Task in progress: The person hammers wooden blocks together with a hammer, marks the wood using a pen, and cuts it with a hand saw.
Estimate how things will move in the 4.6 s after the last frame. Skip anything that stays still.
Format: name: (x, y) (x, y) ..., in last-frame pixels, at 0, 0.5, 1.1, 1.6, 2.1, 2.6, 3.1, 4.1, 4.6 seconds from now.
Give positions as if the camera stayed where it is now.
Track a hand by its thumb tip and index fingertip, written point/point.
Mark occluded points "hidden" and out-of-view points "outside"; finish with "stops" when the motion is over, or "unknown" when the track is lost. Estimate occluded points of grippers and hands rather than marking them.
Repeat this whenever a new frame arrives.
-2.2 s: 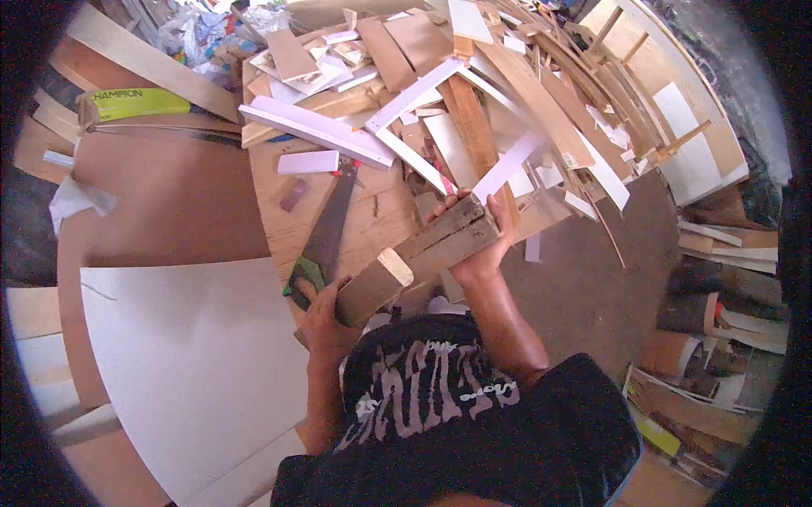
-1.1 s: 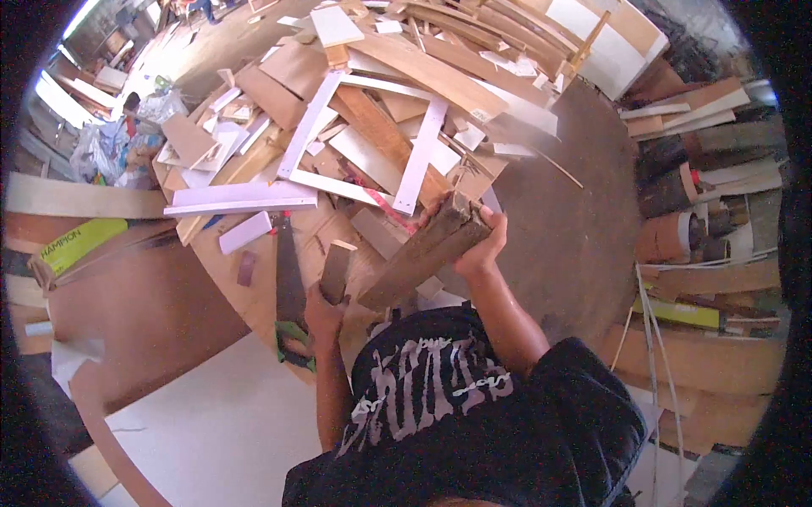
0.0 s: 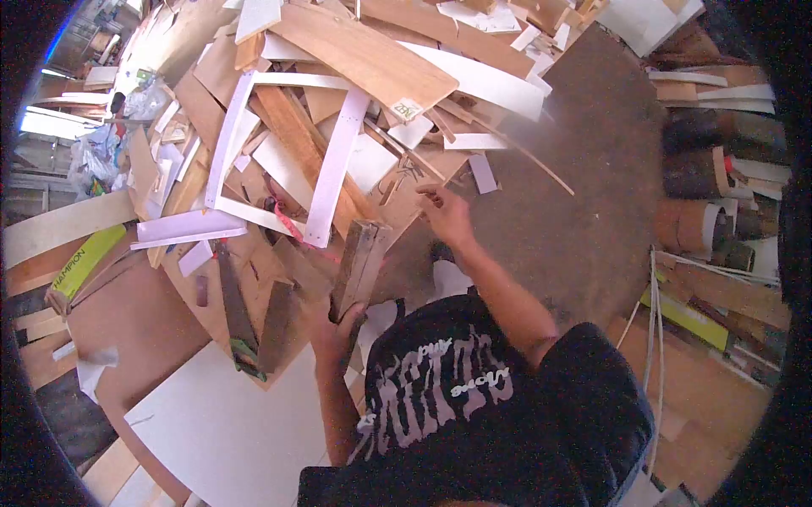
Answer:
long wooden block: (359, 270) (376, 249) (357, 276) (306, 344) (276, 338) (273, 343) (274, 342) (262, 350) (269, 348)
small nails: hidden hidden (403, 167) (422, 222) (385, 259) (327, 281) (278, 293) (293, 309) (295, 321)
left hand: (365, 304)/(343, 292) (385, 278)/(358, 270) (374, 306)/(343, 298) (323, 364)/(301, 363) (289, 333)/(268, 324) (286, 333)/(266, 325) (290, 333)/(272, 325) (282, 342)/(265, 338) (293, 349)/(277, 343)
right hand: (421, 199)/(419, 191) (406, 171)/(406, 166) (398, 172)/(403, 167) (415, 223)/(418, 218) (377, 260)/(381, 261) (325, 283)/(327, 281) (281, 296)/(278, 287) (296, 310)/(293, 306) (299, 323)/(296, 318)

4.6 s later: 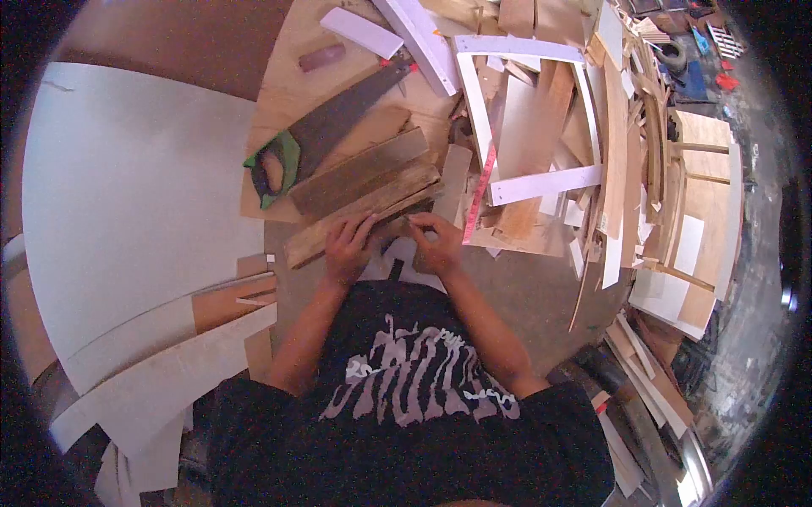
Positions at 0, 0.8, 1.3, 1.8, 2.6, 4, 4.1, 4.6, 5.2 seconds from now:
small nails: (410, 219) (394, 203) (394, 197) (387, 195) (414, 216) (468, 209) (449, 218) (409, 226) (353, 289)
left hand: (372, 235)/(373, 217) (369, 217)/(369, 192) (371, 218)/(371, 192) (373, 219)/(372, 193) (408, 221)/(407, 212) (433, 241)/(426, 234) (426, 225)/(422, 217) (402, 221)/(403, 217) (343, 284)/(342, 278)
right hand: (412, 226)/(414, 219) (395, 209)/(398, 201) (393, 202)/(398, 198) (389, 204)/(396, 199) (423, 230)/(426, 219) (472, 214)/(467, 207) (457, 217)/(453, 210) (414, 233)/(415, 225) (358, 292)/(361, 284)

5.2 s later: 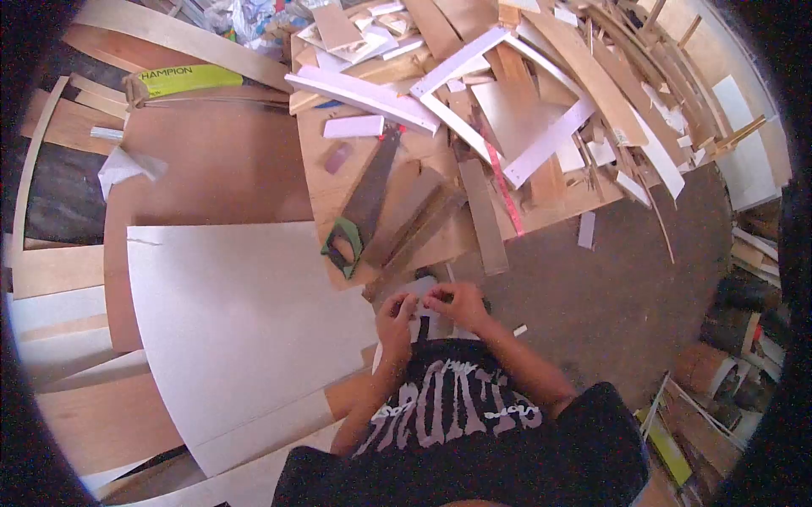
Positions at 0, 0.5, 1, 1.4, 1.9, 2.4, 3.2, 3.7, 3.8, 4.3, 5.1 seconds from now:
small nails: (422, 299) (398, 264) (406, 246) (471, 265) (563, 309) (620, 303) (712, 292) (747, 266) (750, 254) (763, 222) (768, 175)
left hand: (411, 296)/(412, 295) (362, 254)/(367, 252) (354, 237)/(356, 232) (423, 243)/(425, 243) (552, 311)/(549, 308) (610, 314)/(607, 312) (716, 272)/(713, 271) (751, 259)/(749, 257) (751, 249)/(749, 247) (764, 211)/(762, 209) (763, 174)/(762, 172)
right hand: (426, 298)/(430, 294) (395, 260)/(401, 258) (401, 243)/(407, 240) (473, 264)/(475, 262) (563, 311)/(559, 309) (625, 306)/(622, 302) (716, 289)/(714, 287) (749, 265)/(747, 263) (752, 254)/(750, 252) (764, 223)/(762, 222) (769, 176)/(768, 174)

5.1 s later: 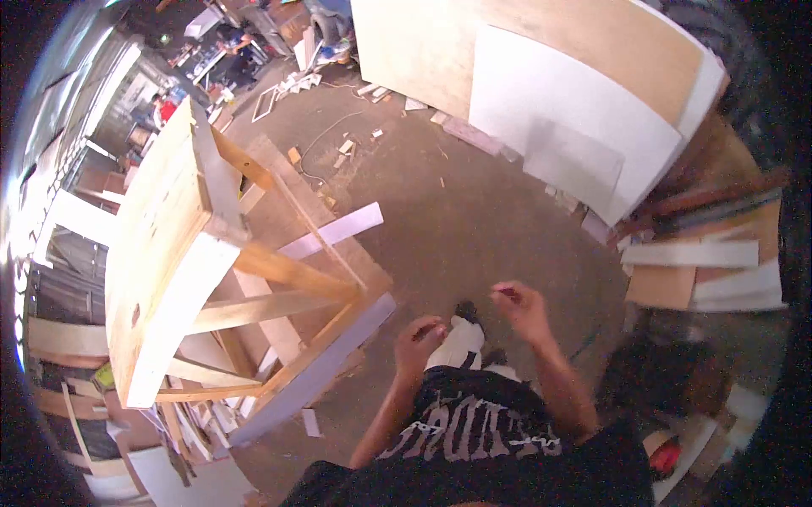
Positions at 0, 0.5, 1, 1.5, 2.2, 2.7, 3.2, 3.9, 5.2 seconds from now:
small nails: (496, 293) (460, 170) (410, 91) (336, 66) (272, 90) (222, 110) (187, 149) (157, 192) (126, 254)
left hand: (440, 329)/(438, 320) (445, 173)/(442, 171) (384, 102)/(381, 104) (335, 89)/(333, 92) (263, 98)/(261, 102) (224, 114)/(223, 118) (186, 155)/(186, 158) (157, 196)/(158, 198) (122, 259)/(123, 259)
right hand: (494, 296)/(494, 290) (463, 164)/(461, 167) (406, 87)/(405, 90) (335, 64)/(333, 68) (271, 89)/(271, 92) (221, 109)/(222, 112) (186, 147)/(187, 150) (155, 192)/(158, 194) (124, 254)/(126, 256)

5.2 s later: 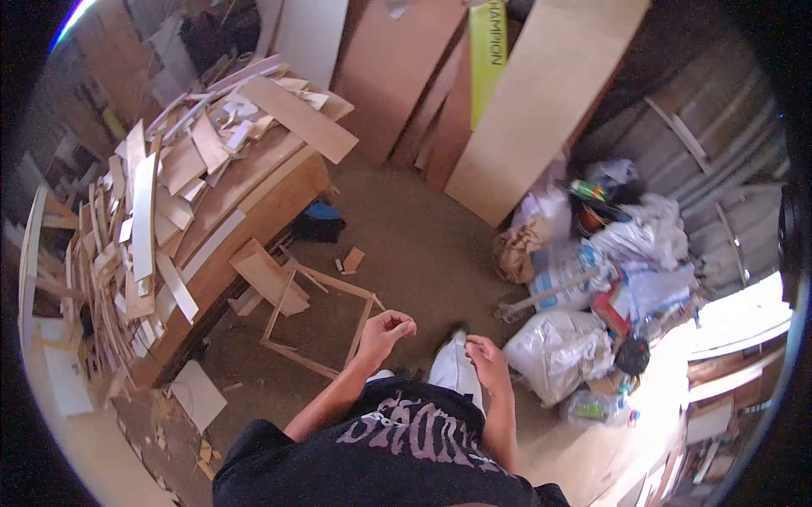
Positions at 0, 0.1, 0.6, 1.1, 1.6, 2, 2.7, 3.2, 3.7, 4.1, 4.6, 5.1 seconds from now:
small nails: (467, 345) (471, 314) (462, 158) hidden hidden hidden hidden hidden hidden hidden hidden hidden
long brown plywood strip: (298, 118) (298, 118) (298, 118) (298, 118) (298, 118) (280, 109) (286, 120) (243, 129) (235, 147) (246, 145) (269, 157) (272, 158)
white board with wooden letters: hidden hidden hidden (291, 103) (291, 103) (291, 103) (291, 103) (291, 103) (280, 108) (265, 92) (227, 140) (224, 145)
left hand: (412, 323)/(411, 324) (412, 292)/(413, 294) (414, 185)/(422, 185) (366, 110)/(369, 107) (335, 92)/(335, 90) (321, 98)/(310, 108) (304, 131)/(294, 147) (256, 134)/(262, 152) (239, 151)/(237, 167) (252, 152)/(255, 159) (283, 164)/(288, 174) (279, 166)/(285, 172)
right hand: (468, 346)/(469, 339) (472, 315)/(472, 309) (464, 157)/(461, 158) (398, 104)/(395, 106) (351, 71)/(351, 77) (325, 96)/(325, 102) (302, 112)/(303, 109) (268, 110)/(264, 107) (305, 114)/(310, 112) (289, 90)/(294, 94) (251, 123)/(255, 128) (290, 109)/(290, 110)

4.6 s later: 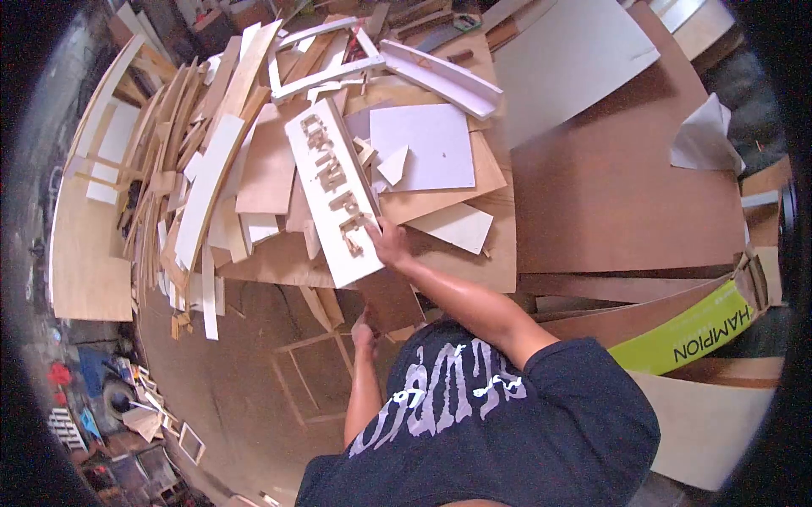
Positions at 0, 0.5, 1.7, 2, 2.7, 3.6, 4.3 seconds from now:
long brown plywood strip: (370, 260) (371, 273) (366, 282) stops
tan plywood board: (438, 196) (438, 196) (466, 168) (450, 181) (447, 201) stops
lilac square panel: (422, 147) (422, 147) (440, 133) (427, 145) (418, 156) stops
lilac L-shaped wooden piece: (441, 79) (441, 79) (441, 79) (441, 79) (441, 79) (454, 72) (421, 79)
left hand: (369, 306)/(373, 308) (364, 305)/(367, 310) (466, 223)/(460, 222) (469, 254)/(466, 254) (465, 254)/(466, 256) (459, 133)/(462, 135) (438, 86)/(436, 93)
right hand: (365, 226)/(372, 224) (440, 229)/(443, 221) (505, 146)/(505, 155) (503, 161)/(499, 166) (499, 175)/(502, 175) (491, 92)/(481, 85) (471, 108)/(449, 89)

